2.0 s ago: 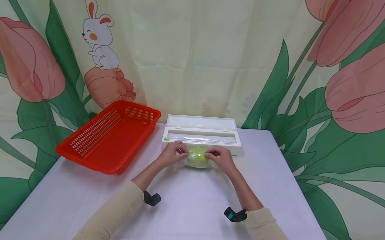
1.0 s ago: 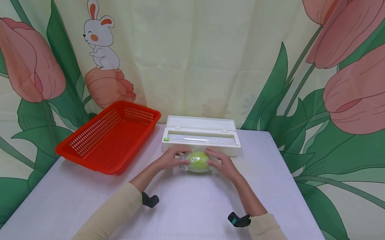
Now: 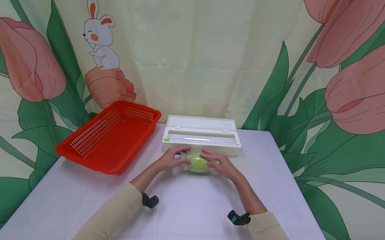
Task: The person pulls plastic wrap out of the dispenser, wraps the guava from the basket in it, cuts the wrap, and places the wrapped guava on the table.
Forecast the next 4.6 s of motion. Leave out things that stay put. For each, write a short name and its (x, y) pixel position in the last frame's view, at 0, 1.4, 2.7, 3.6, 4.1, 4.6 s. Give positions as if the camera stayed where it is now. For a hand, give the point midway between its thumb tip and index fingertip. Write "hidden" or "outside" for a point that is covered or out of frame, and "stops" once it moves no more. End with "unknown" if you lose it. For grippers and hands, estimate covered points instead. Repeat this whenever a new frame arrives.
green guava in plastic wrap: (197, 162) (203, 154) (205, 151) (200, 152) (197, 151) (194, 149)
left hand: (193, 156) (191, 149) (192, 146) (196, 134) (190, 135) (188, 129)
right hand: (204, 159) (209, 154) (211, 151) (205, 152) (202, 152) (200, 152)

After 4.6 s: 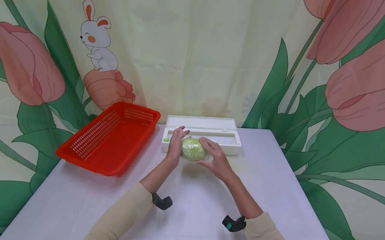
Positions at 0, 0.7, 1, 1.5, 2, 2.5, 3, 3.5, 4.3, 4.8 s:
green guava in plastic wrap: (194, 149) (196, 150) (199, 151) (198, 149) (198, 147) (197, 147) (198, 148) (196, 153) (198, 155) (199, 158)
left hand: (187, 129) (193, 135) (200, 138) (200, 143) (197, 140) (201, 137) (196, 134) (197, 132) (195, 137) (202, 137)
right hand: (200, 152) (202, 153) (206, 152) (215, 144) (209, 146) (204, 146) (202, 144) (198, 150) (200, 150) (200, 154)

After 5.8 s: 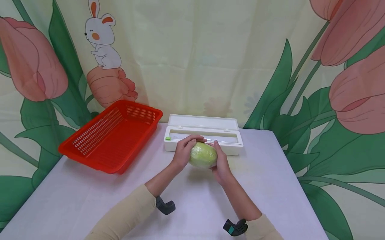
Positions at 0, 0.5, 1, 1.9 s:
left hand: (201, 139) (198, 137) (199, 140) (198, 147)

